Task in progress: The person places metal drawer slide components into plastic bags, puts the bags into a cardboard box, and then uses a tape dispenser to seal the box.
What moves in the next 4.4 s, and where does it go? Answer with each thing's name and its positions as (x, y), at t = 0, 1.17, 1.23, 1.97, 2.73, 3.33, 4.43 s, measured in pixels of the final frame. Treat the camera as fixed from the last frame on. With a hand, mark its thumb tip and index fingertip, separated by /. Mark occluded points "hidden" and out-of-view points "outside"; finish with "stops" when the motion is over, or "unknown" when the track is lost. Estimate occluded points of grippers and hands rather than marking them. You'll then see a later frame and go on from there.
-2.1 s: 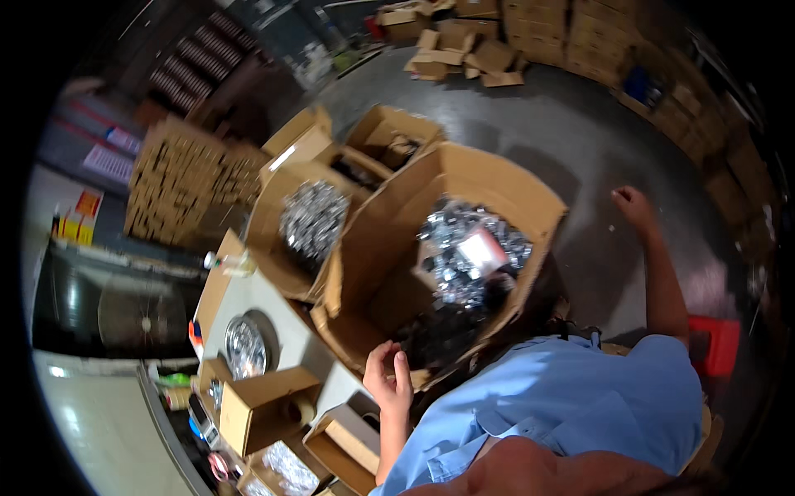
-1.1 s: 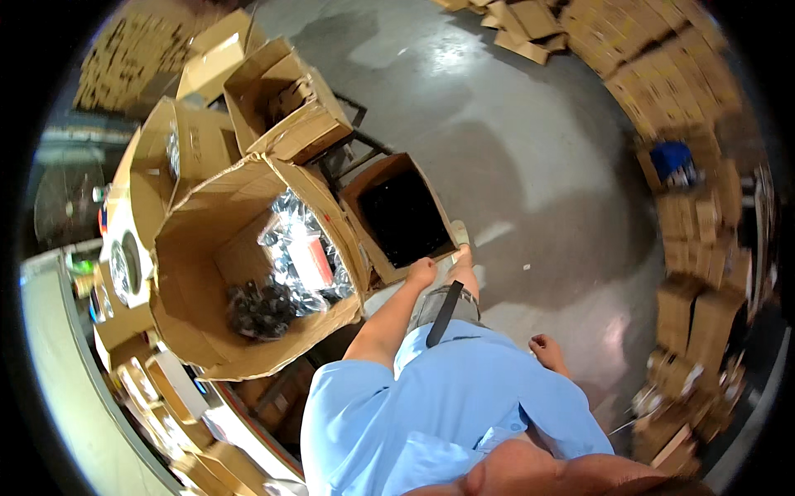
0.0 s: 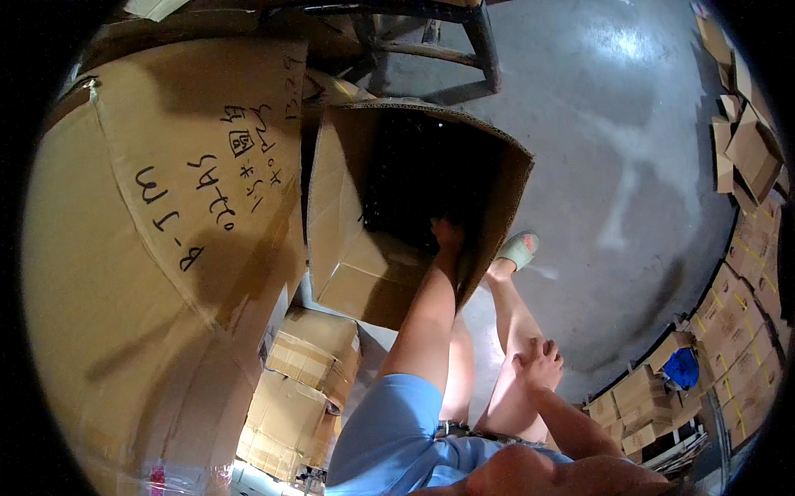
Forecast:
bunch of black bent wire hooks: hidden hidden hidden (424, 229) (411, 261) (355, 329) (498, 405)
left hand: (467, 217)/(453, 209) (467, 221)/(462, 223) (466, 221)/(460, 222) (438, 250)/(435, 247) (419, 277)/(410, 271) (347, 313)/(348, 305) (430, 420)/(439, 431)
right hand: (522, 360)/(541, 341) (511, 358)/(530, 340) (510, 359)/(529, 341) (513, 357)/(525, 339) (626, 358)/(624, 353) (702, 215)/(695, 194) unknown

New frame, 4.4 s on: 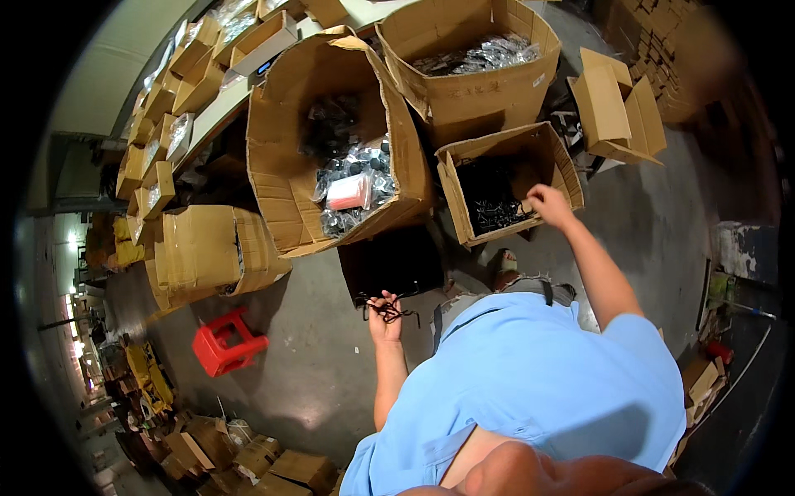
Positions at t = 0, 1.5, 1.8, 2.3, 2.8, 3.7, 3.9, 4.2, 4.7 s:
bunch of black bent wire hooks: (388, 309) (436, 298) (434, 304) (480, 269) (677, 248) (739, 173) (733, 139) (718, 83) (658, 21)
bunch of black bent wire hooks: hidden hidden (487, 193) (565, 207) (668, 261) (744, 179) (736, 141) (715, 80) (654, 10)
left hand: (367, 300)/(371, 301) (427, 304)/(424, 298) (425, 308)/(422, 304) (466, 269)/(468, 258) (659, 250)/(658, 246) (733, 178)/(732, 184) (728, 145)/(727, 148) (715, 94)/(713, 92) (647, 23)/(645, 24)
right hand: (529, 202)/(529, 198) (474, 210)/(482, 212) (489, 202)/(492, 207) (560, 209)/(552, 211) (663, 259)/(660, 263) (738, 178)/(738, 183) (730, 142)/(730, 145) (712, 86)/(713, 89) (658, 19)/(661, 21)

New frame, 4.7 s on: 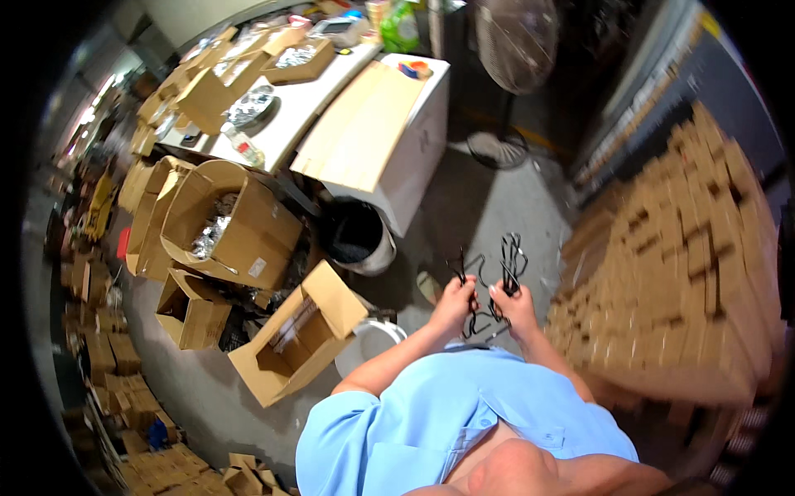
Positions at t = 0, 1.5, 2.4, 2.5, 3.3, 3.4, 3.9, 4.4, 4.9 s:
bunch of black bent wire hooks: (467, 293) (315, 59) (259, 74) (246, 98) (277, 98) stops
bunch of black bent wire hooks: (511, 268) (332, 50) (294, 56) (270, 74) hidden hidden hidden hidden hidden
left hand: (472, 281)/(474, 279) (318, 61)/(316, 65) (262, 80)/(261, 86) (250, 105)/(249, 109) (320, 108)/(303, 103) (343, 115)/(325, 111) (372, 242)/(377, 251) (375, 252)/(377, 259) (357, 255)/(351, 262)
right hand: (491, 288)/(497, 294) (338, 53)/(338, 54) (297, 58)/(295, 61) (277, 74)/(270, 76) (368, 99)/(364, 99) (388, 105)/(383, 106) (378, 128)/(367, 126) (366, 154)/(356, 146) (369, 146)/(356, 138)

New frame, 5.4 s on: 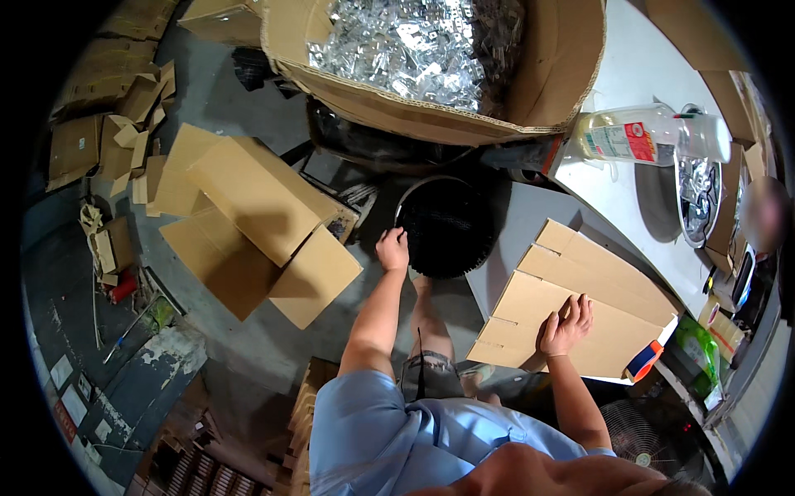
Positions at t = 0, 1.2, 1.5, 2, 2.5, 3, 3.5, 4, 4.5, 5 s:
bundle of black rods: hidden (563, 307) (584, 301) (587, 306) (591, 300) stops
single black rod: hidden hidden hidden hidden hidden (589, 382) (573, 288) (557, 309) hidden hidden
orange and blue tape dispenser: (643, 360) (643, 360) (643, 360) (643, 360) (643, 360) (644, 358) (639, 344) (644, 351) stops
left hand: (403, 233)/(399, 229) (418, 240)/(415, 236) (406, 219)/(392, 211) (398, 225)/(391, 218) (407, 270)/(404, 271) (520, 422)/(497, 437) (503, 274)/(492, 270) (338, 274)/(325, 270) (320, 203)/(317, 193) (304, 191)/(307, 187)
right hand: (555, 314)/(574, 297) (574, 317)/(579, 306) (585, 311)/(599, 298) (581, 317)/(603, 299) (577, 304)/(602, 286) (630, 353)/(642, 347) (629, 346)/(640, 338) (592, 329)/(616, 310) (577, 300)/(606, 292) (561, 304)/(589, 287)

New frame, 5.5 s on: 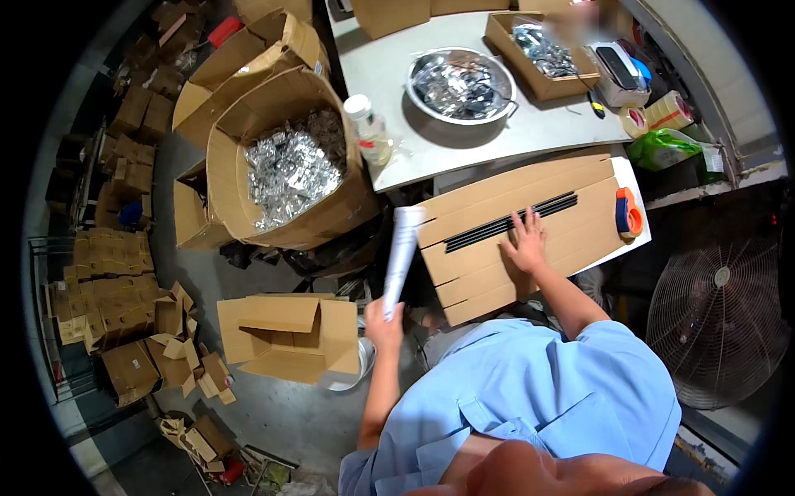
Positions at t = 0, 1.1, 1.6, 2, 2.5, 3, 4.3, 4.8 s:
bundle of black rods: (509, 223) (536, 212) (524, 192) (522, 194) (519, 194) (524, 187) (524, 187) hidden
white metal drawer slide: (401, 258) (534, 204) (521, 186) (514, 187) (511, 188) (524, 175) stops
clear bag of screws: hidden hidden hidden (427, 96) (427, 96) (433, 94) (505, 230) (505, 230)
bag of black caster wheels: hidden hidden hidden hidden hidden hidden (449, 97) (427, 80)
flat slotted cardboard box blank: (519, 233) (532, 224) (528, 214) stops
left hand: (398, 305)/(388, 302) (503, 233)/(492, 178) (495, 196)/(502, 160) (458, 201)/(427, 205) (456, 204)/(433, 207) (457, 92)/(426, 84) (453, 110)/(438, 92) (439, 83)/(415, 78)
right hand: (503, 242)/(514, 212) (558, 235)/(552, 206) (538, 199)/(535, 181) (551, 193)/(564, 168) (550, 185)/(561, 162) (501, 88)/(504, 89) (494, 87)/(491, 79) (475, 80)/(474, 74)

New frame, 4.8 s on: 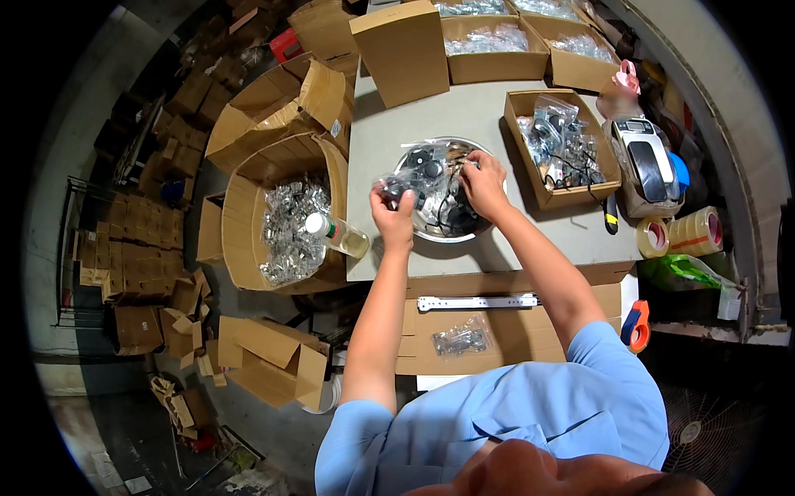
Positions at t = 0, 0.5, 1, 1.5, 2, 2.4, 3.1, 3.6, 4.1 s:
bunch of black bent wire hooks: (452, 193) (452, 193) (452, 193) (452, 193) (452, 193) (452, 193) (452, 193) (456, 184) (503, 253)
bag of black caster wheels: (396, 190) (528, 329) (547, 315) stops
bag of black caster wheels: (458, 211) (562, 276) (564, 299) (574, 308) stops
bag of black caster wheels: (422, 164) (422, 164) (422, 164) (430, 163) (541, 274) (596, 301) stops
left hand: (409, 193)/(390, 182) (537, 322)/(527, 311) (519, 296)/(511, 284) (422, 183)/(419, 160) (521, 296)/(524, 292) (469, 348)/(470, 324) (442, 218)/(435, 194) (434, 202)/(434, 198) (477, 265)/(473, 264)
right hand: (462, 181)/(463, 174) (567, 237)/(569, 237) (556, 292)/(564, 280) (533, 308)/(543, 288) (564, 280)/(552, 265) (601, 291)/(605, 284) (505, 211)/(508, 205) (487, 163)/(489, 164) (531, 257)/(525, 255)

